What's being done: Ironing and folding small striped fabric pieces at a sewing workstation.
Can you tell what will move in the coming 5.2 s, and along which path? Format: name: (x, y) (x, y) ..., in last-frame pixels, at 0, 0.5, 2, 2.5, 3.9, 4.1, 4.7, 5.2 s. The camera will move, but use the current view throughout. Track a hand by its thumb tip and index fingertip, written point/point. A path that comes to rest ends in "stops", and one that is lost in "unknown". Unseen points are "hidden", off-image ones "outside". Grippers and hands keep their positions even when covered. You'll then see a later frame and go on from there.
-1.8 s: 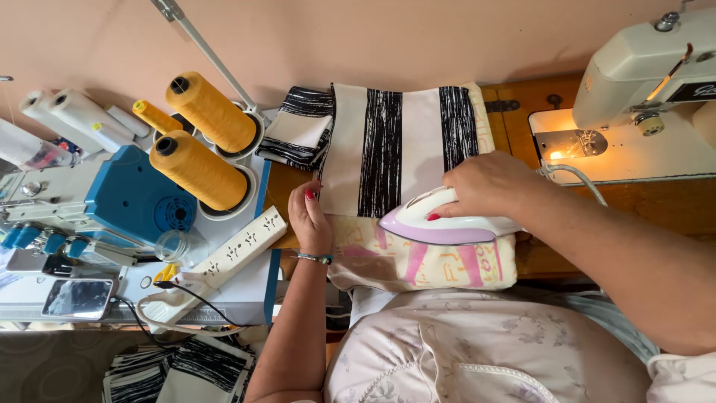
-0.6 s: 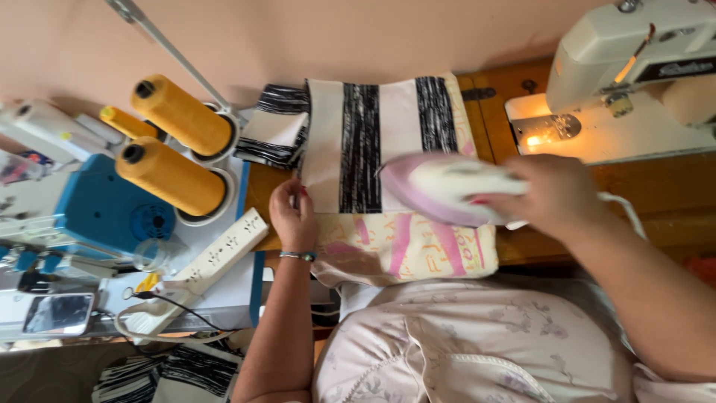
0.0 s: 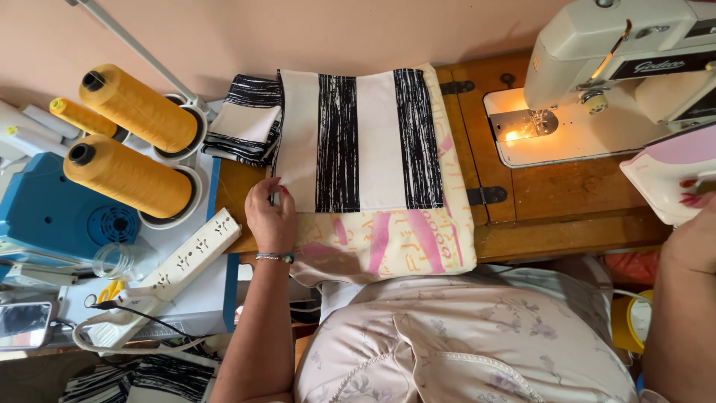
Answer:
white and lilac iron: (677, 177) (658, 168) stops
black and white striped fabric piece: (359, 141) (359, 137) (377, 172) (383, 211) (413, 205) (423, 213) (431, 231) (437, 270)
left hand: (281, 192)/(278, 180) (288, 210)/(295, 192) (282, 107)/(283, 106) (310, 253)/(309, 245) (327, 202)/(322, 198) (380, 213)/(374, 193) (430, 238)/(419, 193) (434, 239)/(425, 203)
right hand: (712, 187)/(699, 192) (631, 223)/(654, 204) (470, 82)/(462, 76) (477, 231)/(466, 227) (511, 157)/(510, 145) (476, 195)/(478, 177) (438, 226)/(436, 212) (438, 234)/(429, 220)

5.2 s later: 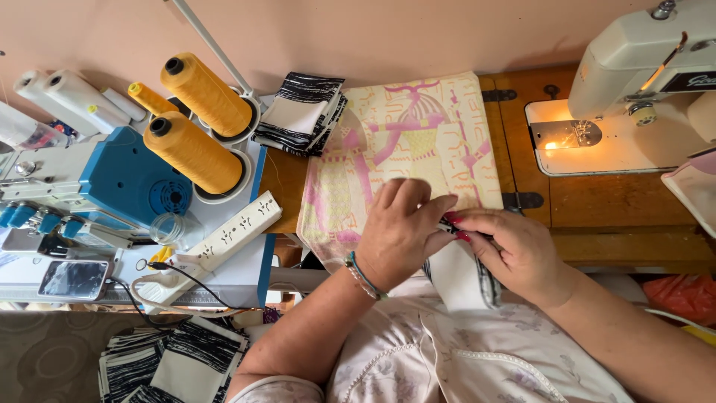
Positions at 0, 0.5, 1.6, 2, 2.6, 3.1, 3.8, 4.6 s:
black and white striped fabric piece: (461, 263) (447, 251) (452, 268) (454, 260) (440, 233) (449, 239) (439, 246) (417, 199)
left hand: (461, 233)/(455, 200) (416, 232)/(404, 219) (428, 256)/(419, 243) (434, 260)/(443, 262) (393, 211)/(390, 209) (425, 235)/(395, 188) (432, 227)/(422, 215) (398, 151)/(389, 161)
right hand: (464, 231)/(458, 217) (514, 246)/(517, 227) (480, 338)/(462, 263) (451, 288)/(471, 244) (487, 232)/(488, 206) (483, 226)/(484, 209) (464, 278)/(464, 241) (462, 173)/(463, 162)

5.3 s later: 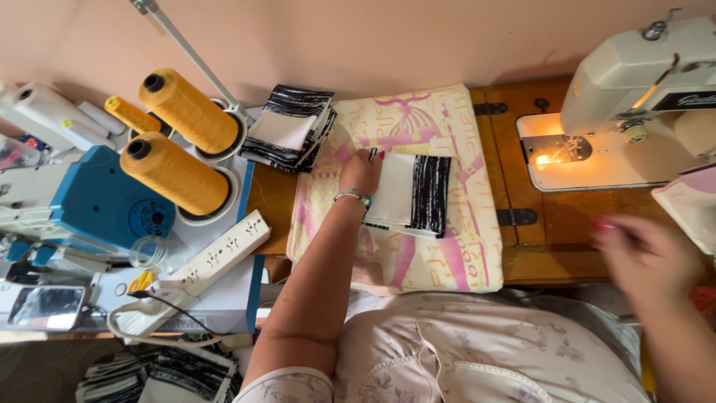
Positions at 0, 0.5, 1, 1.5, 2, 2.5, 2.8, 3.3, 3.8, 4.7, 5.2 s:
white and lilac iron: (690, 204) (602, 196) (522, 189) (447, 182) (436, 185) (433, 196) (434, 184) (436, 186) (432, 205) (397, 219) (398, 218)
black and white striped fabric piece: (405, 194) (405, 189) (408, 189) (401, 194) (400, 197) (398, 199) (401, 200) (399, 203) (381, 172) stops
left hand: (376, 156)/(372, 165) (381, 153)/(373, 160) (382, 153)/(375, 158) (381, 155)/(375, 162) (380, 151)/(376, 159) (379, 151)/(376, 158) (378, 153)/(375, 159) (384, 170)/(368, 157) (368, 199)/(353, 173) (316, 198)/(321, 197) (318, 198)/(325, 201)

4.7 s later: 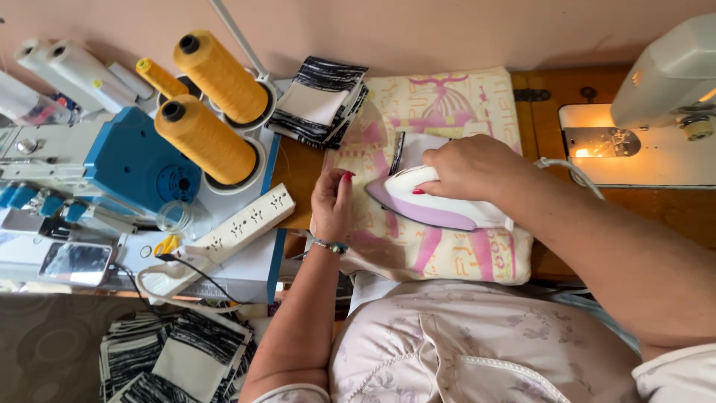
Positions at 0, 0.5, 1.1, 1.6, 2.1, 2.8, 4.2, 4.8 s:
white and lilac iron: (436, 201) (437, 200) (437, 202) (432, 200) (448, 168) (450, 152) (447, 109) (464, 48)
black and white striped fabric piece: (418, 154) (418, 154) (418, 154) (418, 154) (418, 154) (424, 183) (427, 158) (429, 178)
left hand: (345, 175)/(350, 174) (347, 174)/(353, 179) (350, 174)/(356, 179) (346, 175)/(352, 180) (345, 175)/(352, 179) (394, 204)/(395, 200) (393, 202)/(394, 200) (408, 170)/(378, 154)
right hand: (424, 188)/(440, 172) (425, 187)/(441, 172) (425, 188)/(442, 173) (418, 189)/(436, 172) (433, 154)/(449, 136) (433, 139)/(441, 119) (432, 96)/(448, 77) (483, 46)/(505, 31)

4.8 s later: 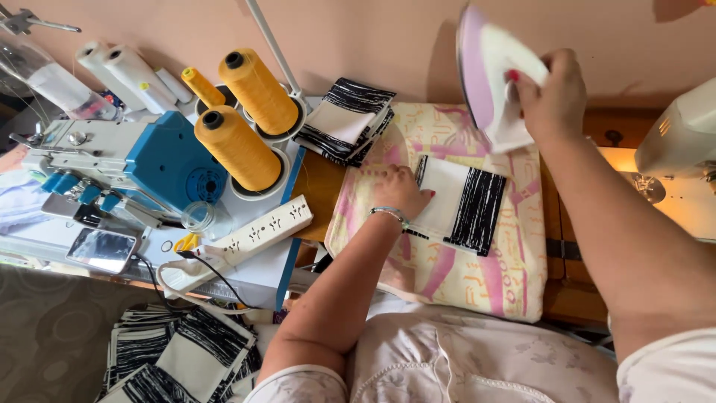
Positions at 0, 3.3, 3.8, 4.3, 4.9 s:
white and lilac iron: (498, 81) hidden hidden hidden (541, 90)
black and white striped fabric piece: (453, 203) (355, 98) stops
black and white striped fabric piece: (196, 356) (181, 335) (127, 366) outside (450, 218)
left hand: (431, 192)/(402, 173) (217, 354)/(213, 334) (111, 365)/(108, 358) (235, 259)/(221, 250) (447, 116)/(440, 123)

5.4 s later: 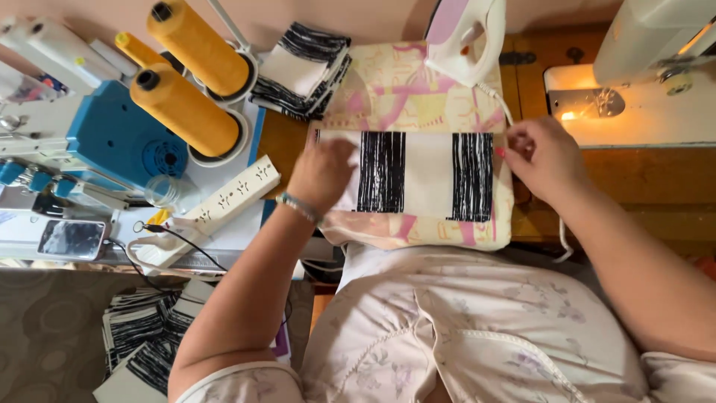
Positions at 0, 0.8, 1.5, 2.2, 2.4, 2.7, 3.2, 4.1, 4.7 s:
black and white striped fabric piece: (405, 174) (401, 176) (401, 176) (401, 177) (400, 177) (400, 179) (398, 181) (399, 187) (409, 169)
left hand: (355, 171)/(352, 155) (407, 221)/(412, 206) (481, 212)/(485, 209) (476, 214)/(486, 211) (472, 216)/(484, 211) (473, 217)/(481, 209) (472, 219)/(478, 212) (293, 211)/(303, 182) (323, 205)/(308, 204)
right hand: (501, 158)/(511, 135) (482, 235)/(498, 217) (505, 216)/(505, 214) (520, 189)/(515, 188) (581, 199)/(574, 189) (697, 225)/(693, 211) (498, 231)/(483, 185) (481, 184)/(476, 175) (396, 182)/(389, 157)

